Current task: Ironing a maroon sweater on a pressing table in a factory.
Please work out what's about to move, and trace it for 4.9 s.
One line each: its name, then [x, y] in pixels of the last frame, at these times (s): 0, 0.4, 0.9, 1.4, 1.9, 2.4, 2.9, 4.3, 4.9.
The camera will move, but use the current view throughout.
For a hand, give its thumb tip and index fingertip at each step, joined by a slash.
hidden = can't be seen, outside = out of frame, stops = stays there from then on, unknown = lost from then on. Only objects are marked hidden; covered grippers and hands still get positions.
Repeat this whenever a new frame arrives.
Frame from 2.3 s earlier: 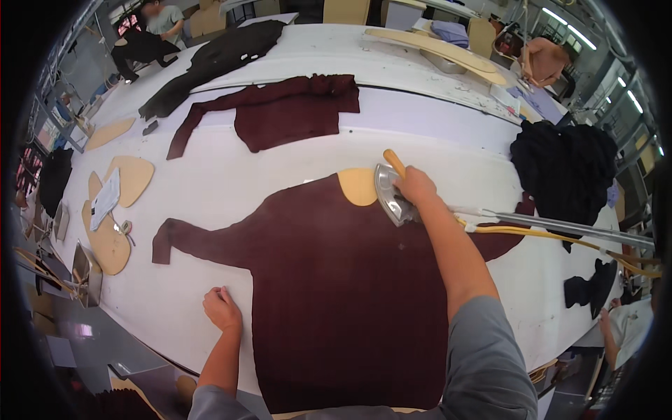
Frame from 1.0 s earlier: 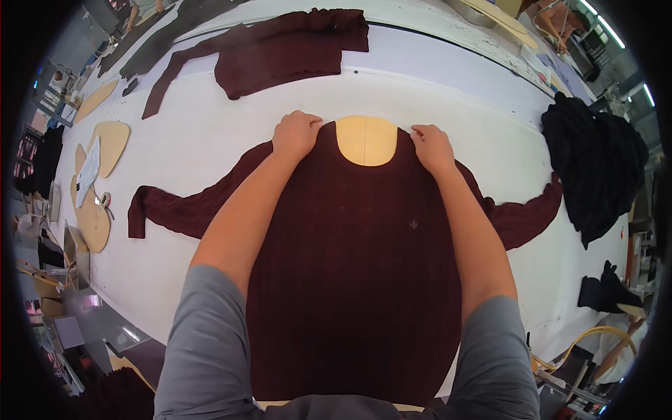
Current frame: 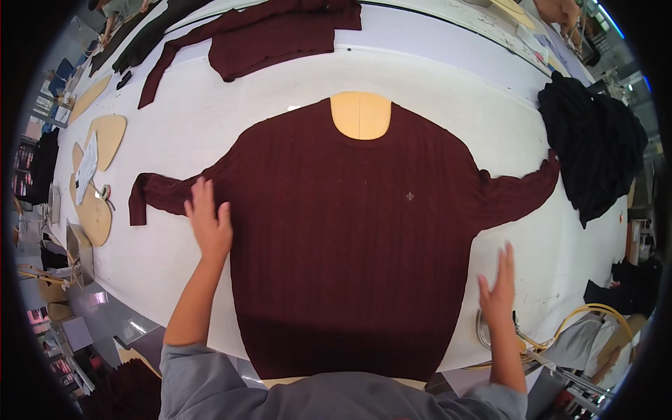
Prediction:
steam iron with wooden handle: [486, 328] [492, 327] [433, 182] [255, 249] [462, 270] [259, 291] [460, 315] [401, 373] [278, 365]
right hand: [481, 278]/[501, 251] [506, 329]/[519, 309] [447, 167]/[458, 166] [252, 238]/[263, 231] [472, 248]/[479, 254] [260, 287]/[269, 280] [468, 291]/[474, 295] [396, 369]/[411, 358] [283, 364]/[289, 354]

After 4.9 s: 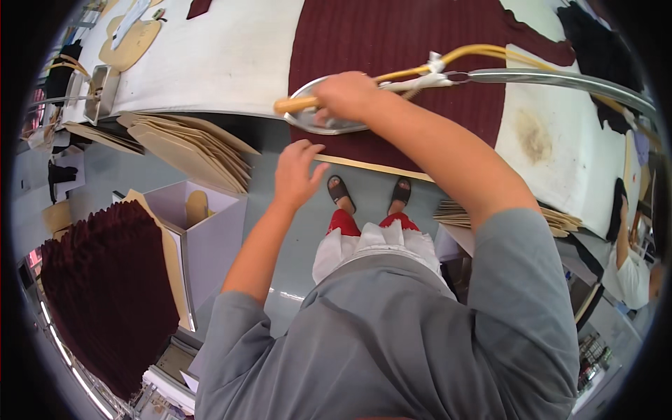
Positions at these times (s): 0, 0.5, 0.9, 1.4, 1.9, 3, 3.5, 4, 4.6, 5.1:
steam iron with wooden handle: [326, 107] [451, 172] [501, 112] [437, 130] [307, 109] [496, 149] [343, 121] [378, 32] outside outside
left hand: [323, 167]/[315, 147] [322, 204]/[310, 186] [462, 202]/[467, 172] [404, 184]/[402, 161] [323, 170]/[313, 152] [409, 191]/[407, 167] [208, 161]/[208, 158] [249, 67]/[224, 79] unknown
right hand: [327, 118]/[337, 105] [462, 189]/[473, 177] [503, 111]/[510, 108] [435, 124]/[448, 121] [313, 110]/[321, 101] [504, 147]/[512, 147] [345, 128]/[352, 123] [381, 41]/[389, 38] outside outside

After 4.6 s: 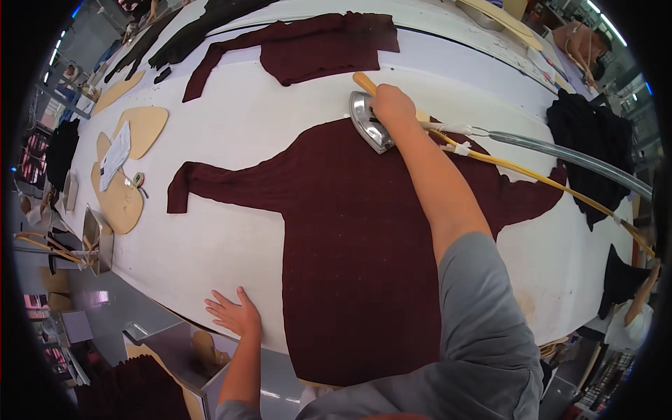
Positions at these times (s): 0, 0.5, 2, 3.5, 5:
steam iron with wooden handle: [373, 119] [440, 137] hidden [520, 315] [520, 315]
maroon cable-knit sweater: [373, 241] [373, 241] [373, 241] [373, 241] [384, 254]
torso-shaped wooden board: [373, 241] [373, 241] [373, 241] [373, 241] [382, 262]
right hand: [373, 103]/[381, 104] [446, 135]/[453, 126] [432, 133]/[435, 120] [461, 266]/[480, 247] [387, 372]/[383, 366]

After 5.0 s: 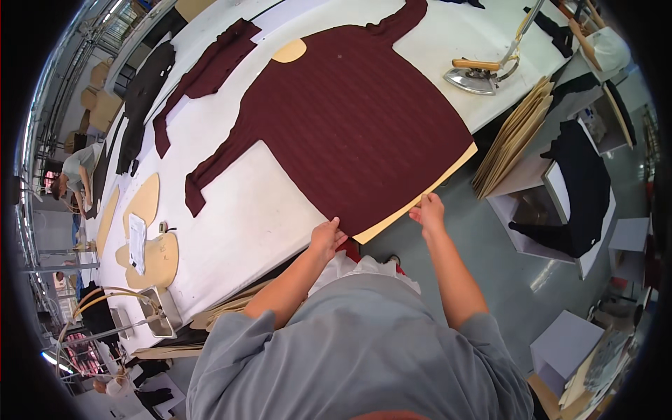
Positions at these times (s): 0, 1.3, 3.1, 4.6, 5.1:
maroon cable-knit sweater: [352, 126] [345, 128] [355, 118] [355, 118] [369, 136]
torso-shaped wooden board: [355, 131] [362, 154] [475, 292] [213, 66] [213, 66]
left hand: [332, 215]/[338, 219] [335, 36]/[337, 29] [417, 218]/[409, 196] [380, 222]/[384, 231] [382, 206]/[388, 202]
right hand: [427, 192]/[420, 192] [462, 224]/[459, 240] [510, 371]/[501, 369] [472, 177]/[469, 176] [443, 171]/[442, 176]

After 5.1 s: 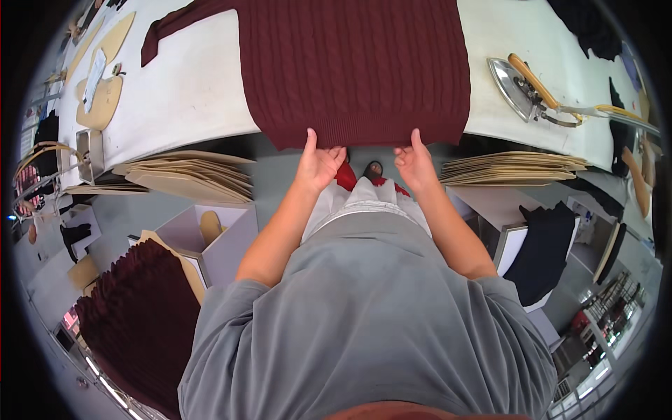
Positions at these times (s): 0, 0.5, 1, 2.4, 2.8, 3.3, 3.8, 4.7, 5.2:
maroon cable-knit sweater: [354, 52] [355, 45] [352, 30] outside outside outside [364, 31] [378, 23] outside
left hand: [318, 133]/[327, 133] [295, 129]/[297, 127] [268, 135]/[268, 137] outside outside outside outside outside outside
right hand: [411, 139]/[407, 143] [428, 125]/[425, 127] [461, 132]/[466, 129] outside outside outside [527, 3]/[525, 7] [560, 68]/[558, 65] outside

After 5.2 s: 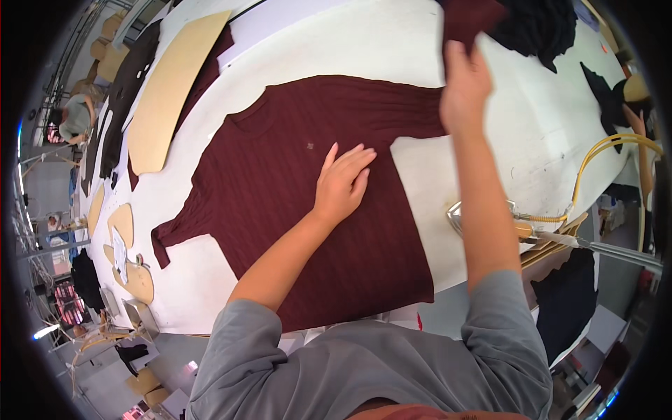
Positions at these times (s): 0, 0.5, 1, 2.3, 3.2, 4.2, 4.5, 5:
maroon cable-knit sweater: [320, 205] [308, 212] [312, 208] [303, 209] [303, 203] [275, 216] [291, 209] [289, 213]
left hand: [365, 173]/[374, 156] [262, 169]/[257, 154] [298, 166]/[296, 158] [307, 185]/[296, 162] [163, 291]/[169, 289] [217, 179]/[216, 181] [218, 181]/[219, 182] [220, 205]/[205, 192]
right hand: [454, 51]/[454, 37] [372, 144]/[367, 130] [335, 155]/[329, 146] [374, 97]/[379, 74] [219, 189]/[212, 172] [244, 227]/[235, 222] [241, 222]/[236, 219] [274, 206]/[267, 201]

